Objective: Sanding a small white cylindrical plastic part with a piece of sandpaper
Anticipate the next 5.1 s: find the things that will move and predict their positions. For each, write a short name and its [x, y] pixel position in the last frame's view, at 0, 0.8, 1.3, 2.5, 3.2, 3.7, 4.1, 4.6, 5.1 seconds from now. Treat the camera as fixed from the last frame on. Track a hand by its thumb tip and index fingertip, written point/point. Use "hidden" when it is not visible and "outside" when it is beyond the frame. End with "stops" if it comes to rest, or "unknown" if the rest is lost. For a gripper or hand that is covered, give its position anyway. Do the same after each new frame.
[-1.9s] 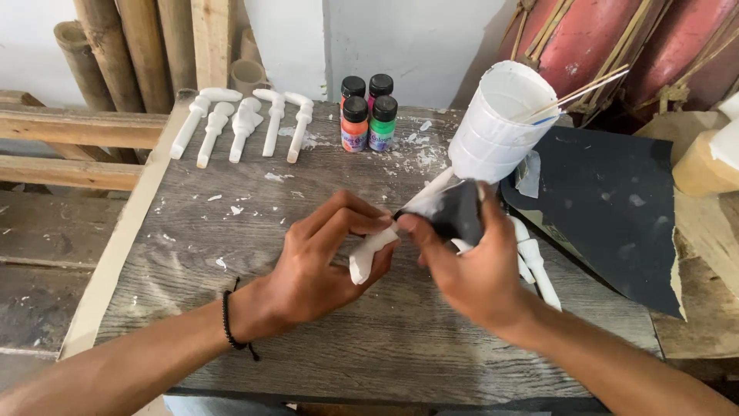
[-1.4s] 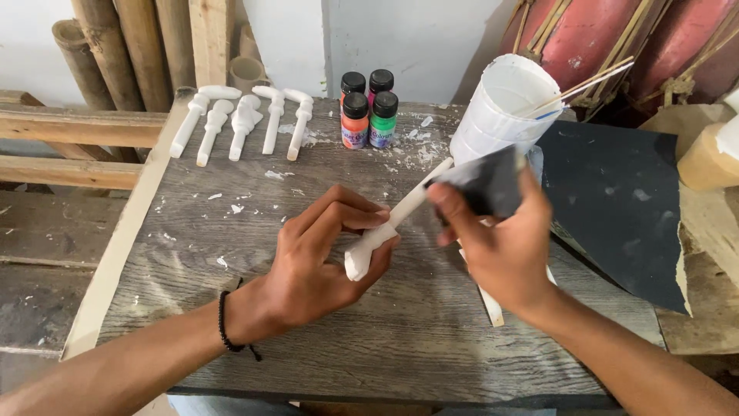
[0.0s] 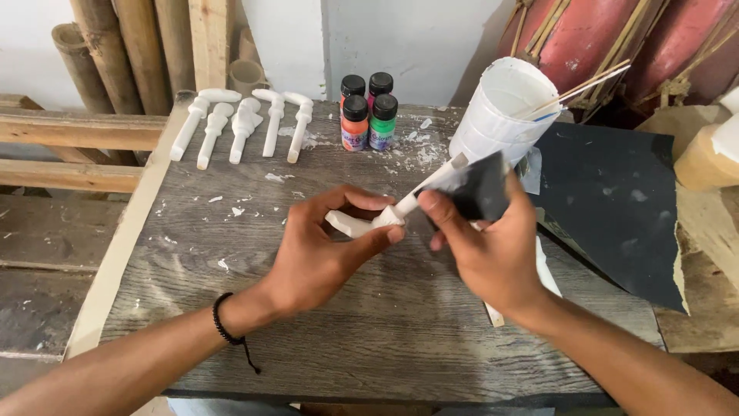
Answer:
small piece of dark sandpaper: [475, 188] [467, 185] [453, 189] [445, 189] [443, 195] [476, 177] [479, 175] [439, 198] [441, 203]
left hand: [400, 232]/[390, 209] [402, 240]/[378, 219] [401, 246]/[377, 226] [398, 236]/[385, 215] [394, 232]/[392, 219] [397, 231]/[393, 218] [394, 230]/[391, 221] [392, 225]/[392, 217] [400, 239]/[403, 215]
right hand: [425, 198]/[446, 182] [423, 192]/[448, 169] [411, 208]/[434, 188] [406, 208]/[431, 204] [405, 212]/[438, 206] [433, 185]/[465, 184] [434, 182]/[459, 174] [403, 219]/[436, 210] [404, 218]/[444, 212]

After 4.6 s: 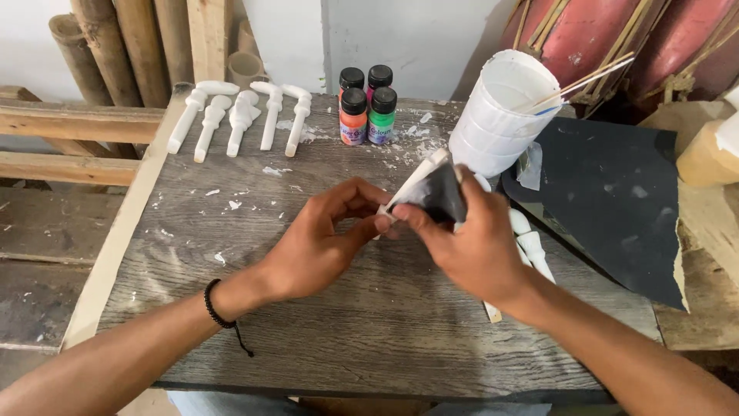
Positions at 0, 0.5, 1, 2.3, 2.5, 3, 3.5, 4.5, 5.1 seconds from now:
small piece of dark sandpaper: [436, 193] [439, 198] [449, 192] [440, 193] [477, 174] [438, 192] [477, 168] [445, 188] [440, 189]
left hand: [389, 220]/[389, 212] [396, 234]/[399, 210] [396, 235]/[405, 193] [393, 229]/[395, 198] [399, 239]/[402, 205] [394, 230]/[397, 195] [397, 234]/[402, 202] [394, 234]/[395, 212] [387, 227]/[401, 195]
right hand: [400, 214]/[434, 205] [401, 213]/[441, 207] [409, 206]/[450, 205] [399, 213]/[425, 204] [431, 187]/[458, 174] [403, 210]/[442, 206] [432, 176]/[460, 171] [404, 206]/[421, 200] [400, 210]/[425, 198]

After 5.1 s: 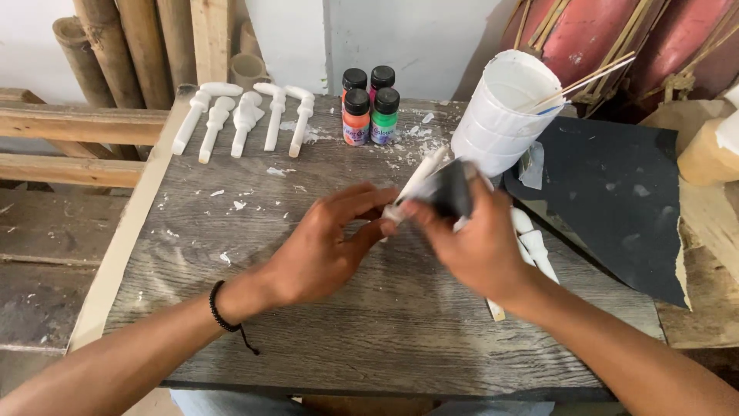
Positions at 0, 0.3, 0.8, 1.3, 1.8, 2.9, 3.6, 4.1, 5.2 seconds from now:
white cylindrical part with bent end: [398, 203] [403, 213] [393, 205] [402, 207] [406, 209] [403, 213] stops
small piece of dark sandpaper: [443, 190] [478, 171] [434, 194] [453, 184] [487, 170] [486, 166] [450, 188] [472, 177] [473, 178]
left hand: [392, 227]/[405, 196] [399, 232]/[413, 208] [387, 217]/[408, 200] [394, 222]/[415, 212] [404, 229]/[410, 208] [402, 236]/[406, 201] [396, 228]/[402, 212] [404, 240]/[413, 213] [404, 244]/[403, 202]
right hand: [404, 210]/[429, 199] [434, 183]/[456, 174] [400, 215]/[434, 204] [413, 203]/[436, 202] [441, 176]/[468, 173] [443, 171]/[471, 163] [411, 206]/[435, 202] [430, 193]/[457, 178] [430, 188]/[457, 180]

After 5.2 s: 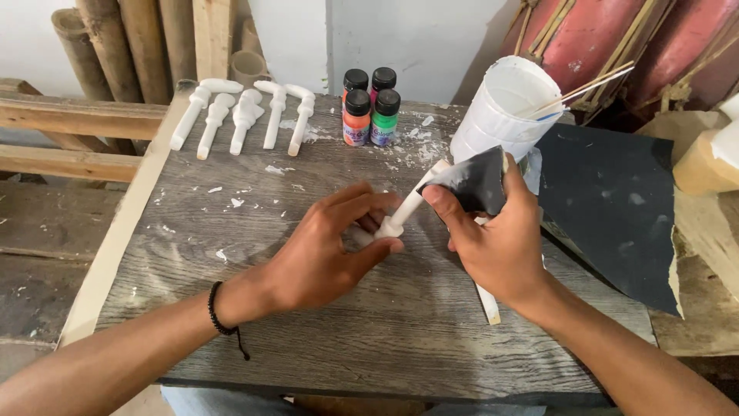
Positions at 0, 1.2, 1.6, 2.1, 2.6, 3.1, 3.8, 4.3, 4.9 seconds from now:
white cylindrical part with bent end: [400, 217] [393, 214] [393, 214] [391, 216] [395, 218] [395, 223] [395, 218] [393, 217] [378, 194]
small piece of dark sandpaper: [473, 181] [436, 208] [437, 207] [436, 211] [468, 191] [474, 181] [464, 192] [442, 204] [463, 234]
left hand: [403, 246]/[402, 203] [393, 242]/[405, 207] [395, 239]/[401, 216] [398, 243]/[395, 222] [401, 245]/[390, 220] [403, 248]/[387, 227] [401, 239]/[392, 221] [400, 242]/[387, 222] [383, 217]/[379, 190]
right hand: [430, 190]/[457, 183] [401, 225]/[438, 211] [400, 224]/[432, 218] [399, 228]/[430, 223] [423, 207]/[443, 191] [429, 193]/[456, 181] [421, 206]/[444, 197] [402, 227]/[424, 219] [452, 234]/[467, 211]

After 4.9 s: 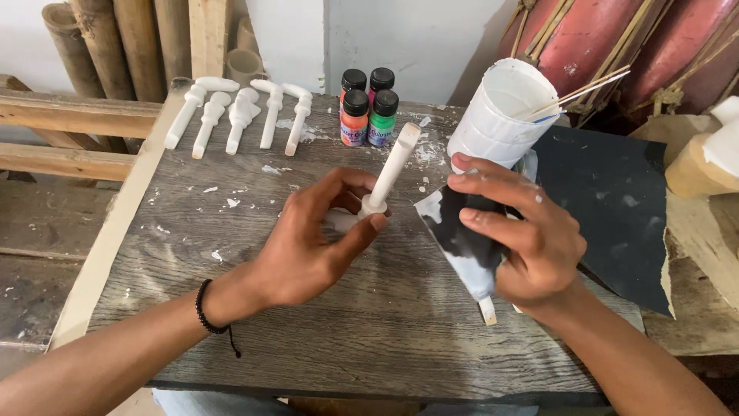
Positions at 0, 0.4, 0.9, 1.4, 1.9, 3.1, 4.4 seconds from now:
white cylindrical part with bent end: [378, 195] [377, 196] [392, 210] [398, 217] [394, 221] [394, 225] [384, 222]
small piece of dark sandpaper: [463, 237] [455, 239] [466, 210] [454, 206] [425, 223] [480, 197] [429, 217]
left hand: [382, 218]/[379, 191] [381, 218]/[378, 192] [396, 236]/[390, 214] [396, 244]/[402, 224] [393, 244]/[401, 229] [401, 249]/[388, 238] [388, 238]/[382, 226]
right hand: [452, 237]/[467, 214] [435, 228]/[454, 220] [427, 211]/[444, 194] [415, 212]/[441, 206] [397, 234]/[423, 224] [429, 205]/[446, 201] [395, 227]/[422, 230]

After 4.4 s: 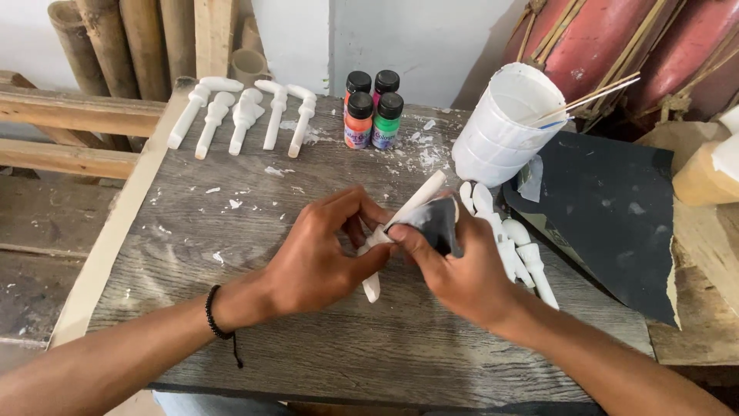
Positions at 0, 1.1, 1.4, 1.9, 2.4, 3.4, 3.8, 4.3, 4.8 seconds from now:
white cylindrical part with bent end: [387, 228] [393, 227] [393, 228] [395, 234] [389, 233] [389, 232] [393, 234] [386, 257] [377, 290]
small piece of dark sandpaper: [432, 223] [444, 212] [444, 218] [486, 201] [439, 227] [441, 226] [482, 200] [494, 234] [508, 277]
left hand: [390, 244]/[385, 232] [395, 248]/[385, 231] [395, 250]/[384, 233] [399, 256]/[386, 236] [395, 248]/[383, 234] [391, 249]/[384, 233] [398, 254]/[391, 234] [389, 277]/[377, 252] [378, 310]/[372, 276]
right hand: [397, 233]/[425, 236] [405, 221]/[433, 251] [404, 230]/[425, 249] [438, 202]/[442, 216] [399, 235]/[425, 258] [399, 239]/[428, 259] [440, 201]/[445, 204] [438, 233]/[468, 226] [446, 256]/[479, 253]

